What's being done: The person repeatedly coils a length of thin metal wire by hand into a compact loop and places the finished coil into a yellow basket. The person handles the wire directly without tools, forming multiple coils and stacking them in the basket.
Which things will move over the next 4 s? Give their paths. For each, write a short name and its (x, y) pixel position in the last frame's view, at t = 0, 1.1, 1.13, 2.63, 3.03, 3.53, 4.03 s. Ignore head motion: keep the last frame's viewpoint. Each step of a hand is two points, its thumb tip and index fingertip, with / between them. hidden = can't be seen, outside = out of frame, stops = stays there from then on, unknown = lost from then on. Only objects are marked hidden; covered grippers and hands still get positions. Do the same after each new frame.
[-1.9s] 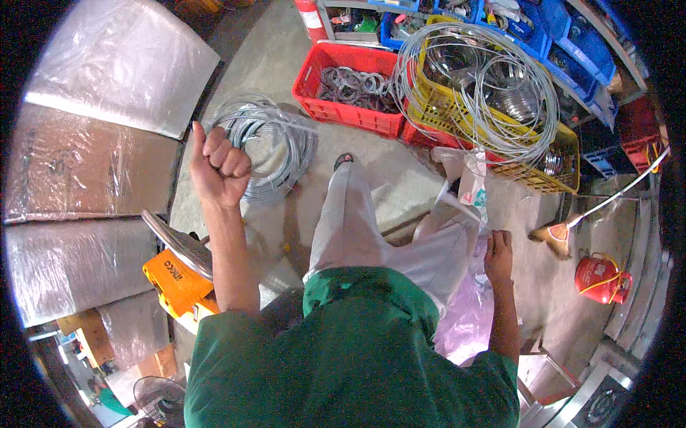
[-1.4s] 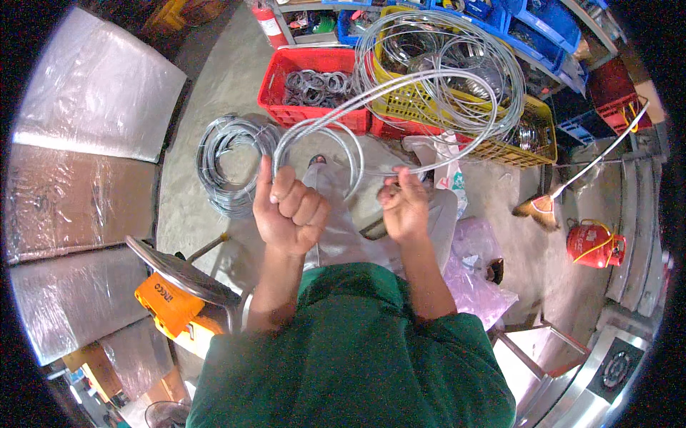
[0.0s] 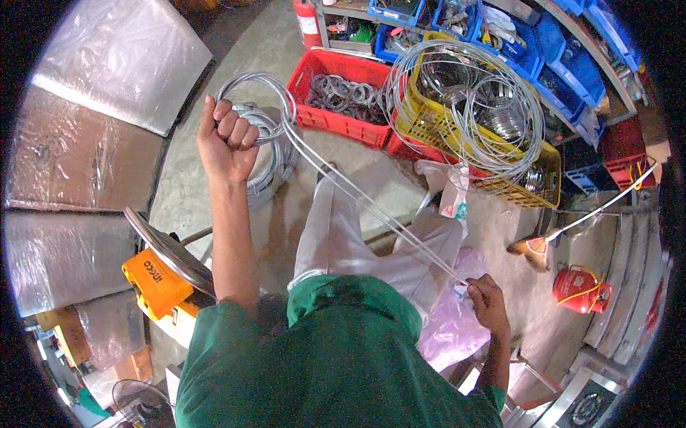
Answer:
small silver wire coil: (257, 108) (385, 192) (382, 190) (368, 249) (345, 247) (349, 227) (346, 220)
left hand: (205, 99)/(214, 121) (333, 158)/(335, 197) (329, 157)/(332, 194) (342, 224)/(368, 228) (324, 272)/(336, 274) (313, 242)/(331, 205) (311, 226)/(335, 205)
right hand: (468, 289)/(467, 282) (472, 210)/(465, 204) (471, 212)/(465, 206) (556, 139)/(540, 144) (585, 189)/(572, 193) (614, 226)/(596, 229) (605, 207)/(587, 216)

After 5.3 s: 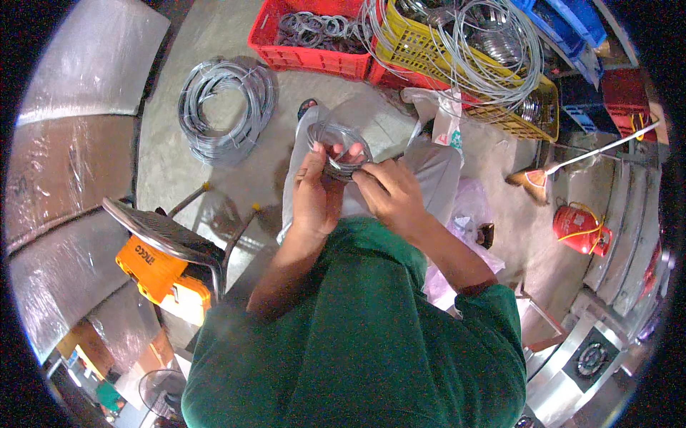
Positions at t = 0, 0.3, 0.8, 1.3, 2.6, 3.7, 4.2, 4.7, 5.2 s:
small silver wire coil: (340, 150) (339, 158) (348, 164) (351, 173) (367, 223) (363, 243) (362, 244) (366, 245) (355, 221)
left hand: (312, 146)/(331, 144) (327, 147)/(341, 151) (338, 154)/(345, 159) (337, 160)/(351, 161) (348, 204)/(366, 210) (345, 214)/(348, 238) (356, 216)/(355, 234) (365, 226)/(356, 236) (337, 193)/(338, 216)
right hand: (364, 189)/(357, 174) (361, 190)/(354, 179) (359, 184)/(351, 172) (361, 178)/(354, 163) (384, 210)/(381, 185) (369, 231)/(366, 209) (366, 231)/(370, 212) (393, 241)/(391, 216) (417, 209)/(415, 201)

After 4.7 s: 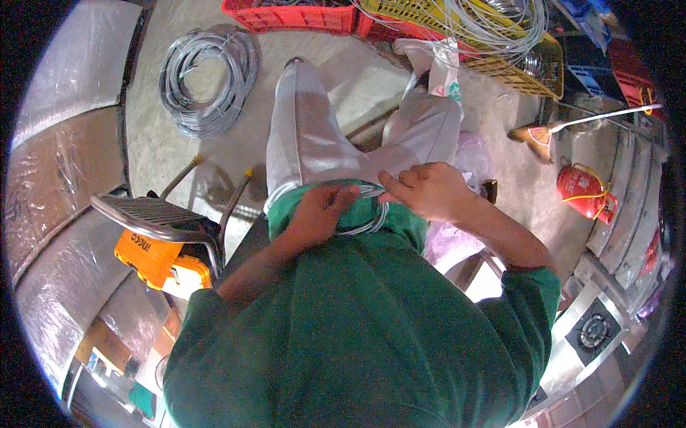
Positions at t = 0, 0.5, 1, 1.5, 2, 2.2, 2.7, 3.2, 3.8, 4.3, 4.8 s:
small silver wire coil: (358, 210) (342, 184) (350, 167) (359, 141) (354, 138) (348, 136) (347, 157) (346, 169) (347, 159) (345, 137) (335, 104)
left hand: (355, 189)/(347, 199) (319, 154)/(324, 180) (301, 139)/(316, 167) (301, 117)/(324, 148) (310, 120)/(334, 147) (305, 119)/(330, 143) (310, 136)/(332, 163) (303, 136)/(343, 158) (339, 164)/(340, 160) (332, 157)/(335, 135) (311, 104)/(309, 87)
right hand: (387, 204)/(383, 176) (413, 167)/(410, 159) (485, 123)/(485, 129) (459, 73)/(446, 87) (419, 120)/(429, 87) (385, 129)/(386, 93) (358, 132)/(348, 108) (349, 145)/(339, 136) (360, 171)/(363, 151) (353, 148)/(356, 130) (363, 100)/(357, 77)

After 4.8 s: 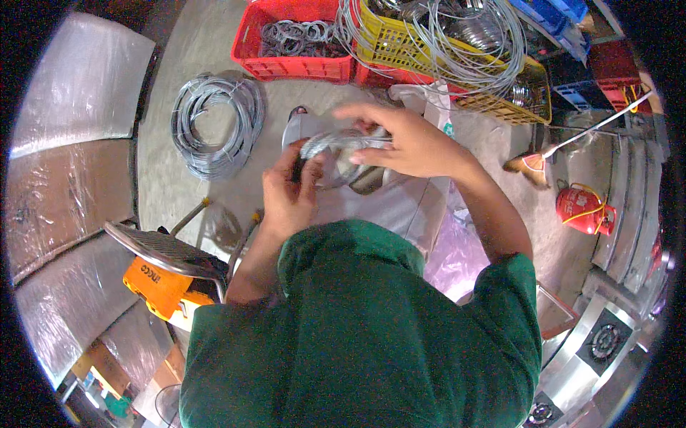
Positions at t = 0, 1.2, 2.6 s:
small silver wire coil: (334, 156) (337, 146) (352, 163)
left hand: (314, 157)/(312, 142) (311, 138)/(321, 136) (343, 158)/(352, 164)
right hand: (357, 153)/(352, 133) (419, 115)/(414, 128) (351, 128)/(347, 137)

